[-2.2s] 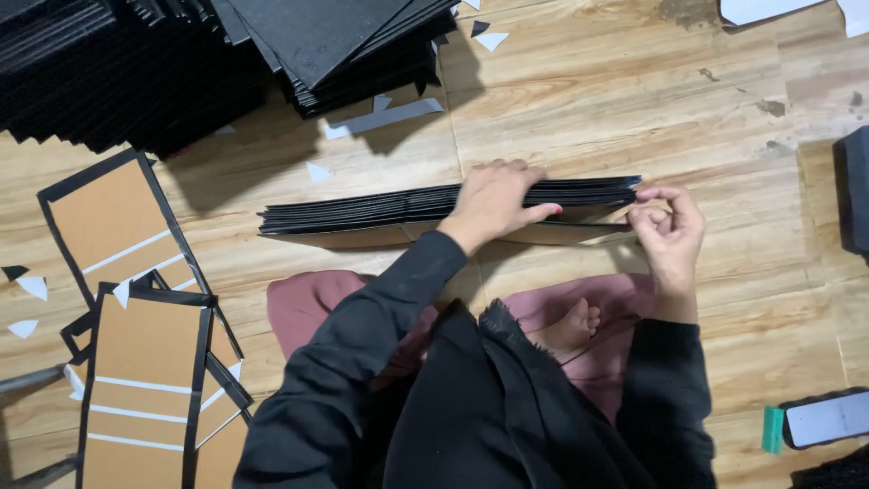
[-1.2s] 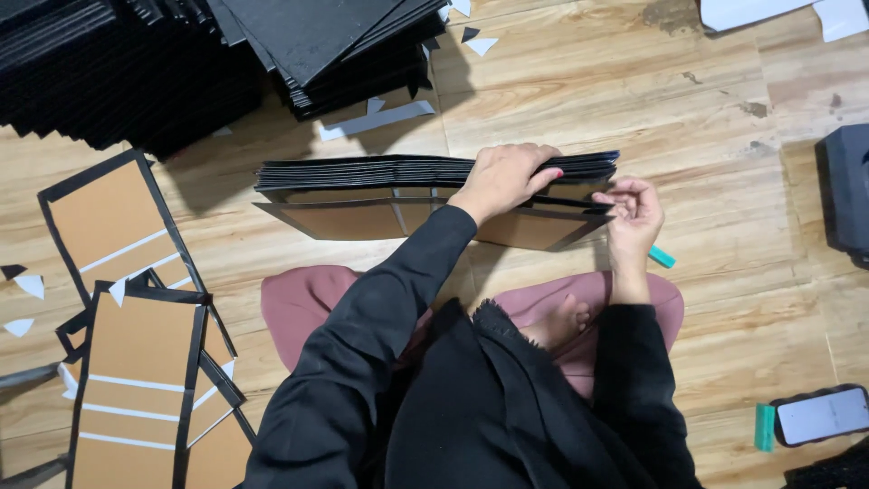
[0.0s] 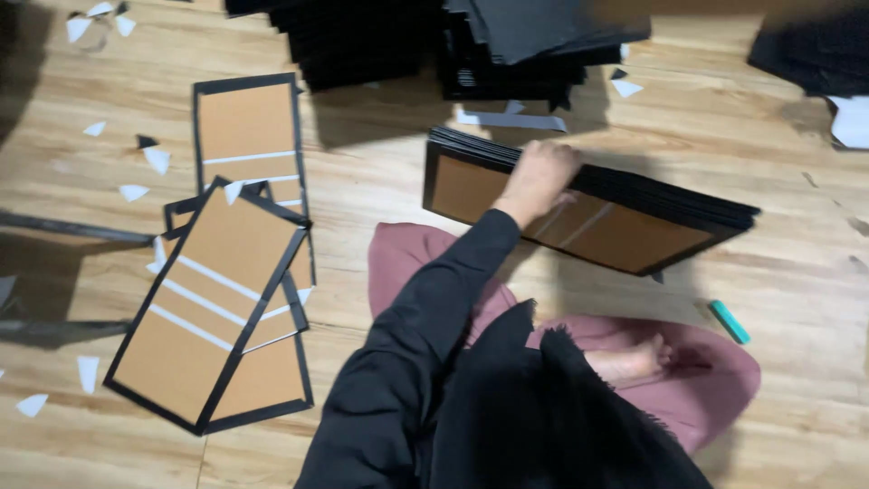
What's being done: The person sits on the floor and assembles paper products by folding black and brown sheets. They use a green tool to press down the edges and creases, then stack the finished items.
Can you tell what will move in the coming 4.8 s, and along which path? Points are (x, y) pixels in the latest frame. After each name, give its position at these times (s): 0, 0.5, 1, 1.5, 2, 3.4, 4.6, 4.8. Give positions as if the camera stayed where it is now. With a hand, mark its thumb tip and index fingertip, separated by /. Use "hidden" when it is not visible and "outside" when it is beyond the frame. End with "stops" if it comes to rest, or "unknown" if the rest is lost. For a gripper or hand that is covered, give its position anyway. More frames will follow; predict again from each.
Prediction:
stack of finished black-edged covers: (584, 211) (480, 195) (557, 222) (491, 81) outside outside stops
finished brown cover with black border: (542, 240) outside (345, 241) stops
stack of brown covers with white flaps: hidden hidden hidden (857, 172) (857, 172) outside outside outside
brown cover sheet with white stripes: hidden hidden hidden hidden (863, 159) outside outside outside
left hand: (574, 200)/(581, 157) (558, 196)/(562, 157) (484, 202)/(490, 184) unknown

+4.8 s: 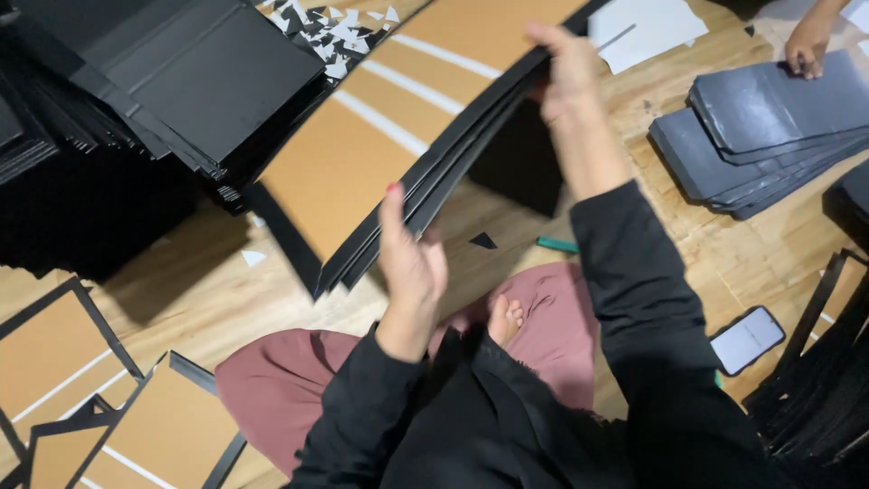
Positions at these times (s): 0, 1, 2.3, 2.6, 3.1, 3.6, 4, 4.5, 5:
stack of brown covers with white flaps: (414, 95) (430, 216) (420, 217) (420, 219) (413, 224) (447, 201) stops
brown cover sheet with white stripes: (411, 87) (397, 213) (374, 221) (373, 229) (359, 241) (353, 242) (359, 227) (352, 223) (347, 221)
left hand: (397, 190)/(394, 185) (363, 277)/(361, 284) (292, 285)/(282, 291) (294, 292)/(283, 296) (279, 296)/(272, 295) (273, 303)/(243, 304) (408, 246)/(407, 226) (420, 240)/(426, 226) (463, 214)/(466, 208)
right hand: (528, 31)/(537, 30) (458, 239)/(465, 255) (472, 237)/(476, 246) (476, 242)/(480, 246) (473, 246)/(476, 248) (476, 242)/(480, 249) (471, 241)/(476, 249) (463, 244)/(472, 246) (457, 244)/(465, 245)

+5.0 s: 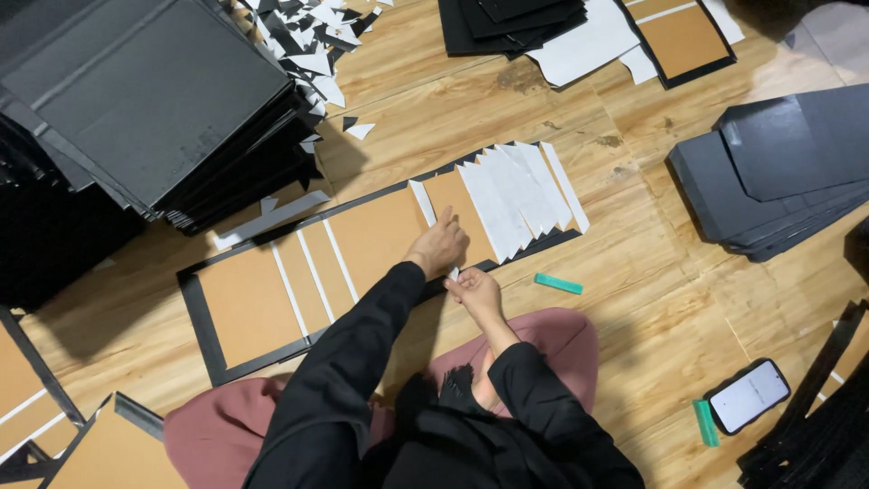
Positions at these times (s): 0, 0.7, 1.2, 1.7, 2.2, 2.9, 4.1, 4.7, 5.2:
brown cover sheet with white stripes: (316, 277) (314, 274) (312, 273) (312, 269) (311, 268) (313, 275) (310, 283) (315, 270) (279, 281)
brown cover sheet with white stripes: (459, 211) (459, 211) (459, 211) (459, 211) (459, 211) (459, 211) (459, 211) (459, 211) (425, 235)
green creasing tool: (558, 284) (558, 284) (557, 281) (491, 227) (407, 188) (442, 290) (445, 310) (467, 272) (500, 272)
left hand: (456, 251)/(460, 242) (430, 266)/(440, 250) (425, 267)/(440, 249) (422, 267)/(433, 249) (421, 263)/(421, 254) (415, 260)/(422, 245) (354, 267)/(341, 246) (249, 312)/(205, 311) (316, 309)/(302, 291)
right hand: (447, 282)/(456, 283) (568, 310)/(576, 278) (562, 290)/(561, 276) (490, 241)/(499, 217) (409, 198)/(403, 181) (451, 298)/(445, 288) (451, 320)/(444, 293) (474, 292)/(472, 259) (503, 285)/(515, 265)

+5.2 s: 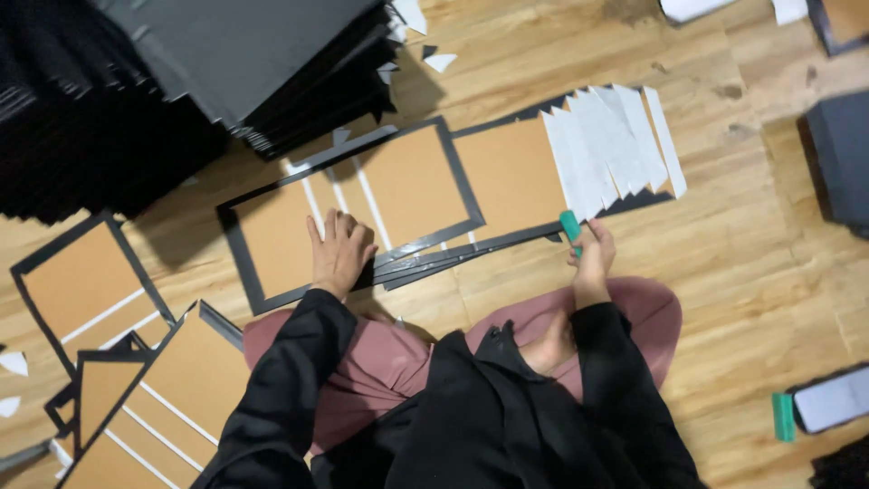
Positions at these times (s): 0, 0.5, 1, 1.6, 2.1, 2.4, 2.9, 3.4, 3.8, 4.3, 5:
brown cover sheet with white stripes: (348, 215) (319, 219) stops
brown cover sheet with white stripes: (496, 183) (481, 185) (461, 181) (461, 167) (460, 162) (462, 161) (460, 164) (461, 171) stops
green creasing tool: (572, 231) (563, 246) (579, 229) (585, 222) (594, 222) (602, 219) (574, 186) (500, 127) (530, 202) (539, 165) (555, 246)
left hand: (382, 247)/(369, 227) (512, 254)/(512, 214) (524, 211)/(554, 196) (522, 212)/(549, 191) (520, 222)/(545, 191) (522, 213)/(545, 190) (521, 206)/(534, 193) (515, 200)/(514, 194) (514, 196)/(513, 192) (512, 197)/(510, 194) (518, 213)/(522, 193)
right hand: (576, 244)/(591, 225) (559, 239)/(565, 242) (564, 222)/(579, 226) (576, 215)/(590, 221) (596, 217)/(602, 220) (604, 214)/(609, 217) (578, 191)/(587, 178) (509, 140)/(514, 126) (533, 200)/(543, 194) (536, 174)/(544, 145) (662, 229)/(670, 224)

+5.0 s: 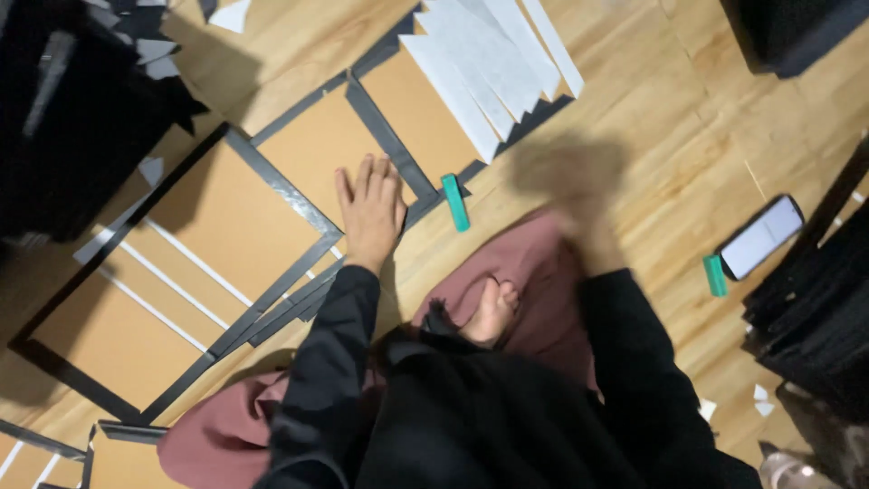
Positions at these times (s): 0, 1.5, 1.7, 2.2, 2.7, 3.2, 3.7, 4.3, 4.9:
green creasing tool: (455, 202) (455, 202) (455, 202) (455, 202) (455, 202) (455, 202) (455, 202) (449, 214) (436, 222)
smartphone in black case: (760, 238) (780, 227) (781, 227) (780, 228) (774, 229) (765, 187) stops
left hand: (400, 194)/(395, 169) (408, 201)/(400, 167) (408, 201)/(399, 166) (408, 202)/(400, 167) (408, 203)/(398, 163) (402, 203)/(392, 166) (402, 210)/(392, 173) (255, 315)/(209, 300) (313, 334)/(261, 292)
right hand: (559, 153)/(566, 143) (735, 237)/(813, 254) (734, 237)/(813, 254) (734, 238)/(813, 255) (730, 239)/(795, 268) (686, 167)/(748, 175) (609, 196)/(630, 181) (409, 273)/(410, 230) (440, 258)/(437, 233)

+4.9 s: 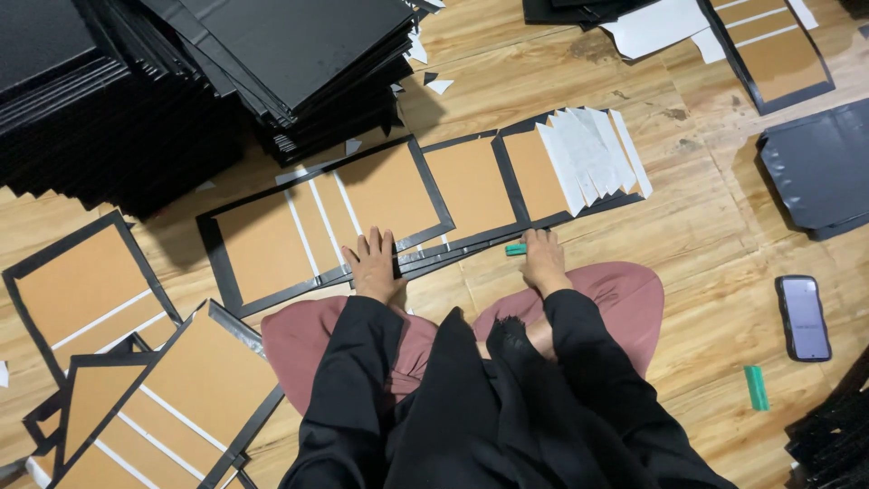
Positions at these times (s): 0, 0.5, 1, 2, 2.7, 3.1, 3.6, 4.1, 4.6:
brown cover sheet with white stripes: (326, 223) (334, 235) (355, 245) (335, 216) (326, 199) (316, 201) (340, 204) (345, 171) (345, 171)
brown cover sheet with white stripes: (466, 190) (466, 190) (466, 190) (466, 190) (466, 190) (443, 183) (376, 122) stops
brown cover sheet with white stripes: (534, 175) (534, 175) (534, 175) (534, 175) (534, 175) (534, 175) (534, 175) (491, 182) (458, 197)
green creasing tool: (519, 249) (533, 234) (522, 240) (540, 218) (551, 213) (503, 215) (503, 214) (579, 230) (556, 220)
left hand: (406, 284)/(389, 232) (399, 282)/(392, 252) (422, 283)/(418, 254) (432, 263)/(435, 227) (442, 255)/(442, 221) (436, 247)/(422, 219) (450, 255)/(449, 220) (497, 230)/(502, 197) (468, 224)/(466, 198)
right hand: (521, 265)/(526, 243) (533, 248)/(542, 236) (504, 249)/(515, 260) (529, 217)/(536, 211) (534, 209)/(545, 204) (492, 214)/(507, 210) (490, 218)/(501, 207) (561, 217)/(572, 217) (536, 217)/(549, 217)

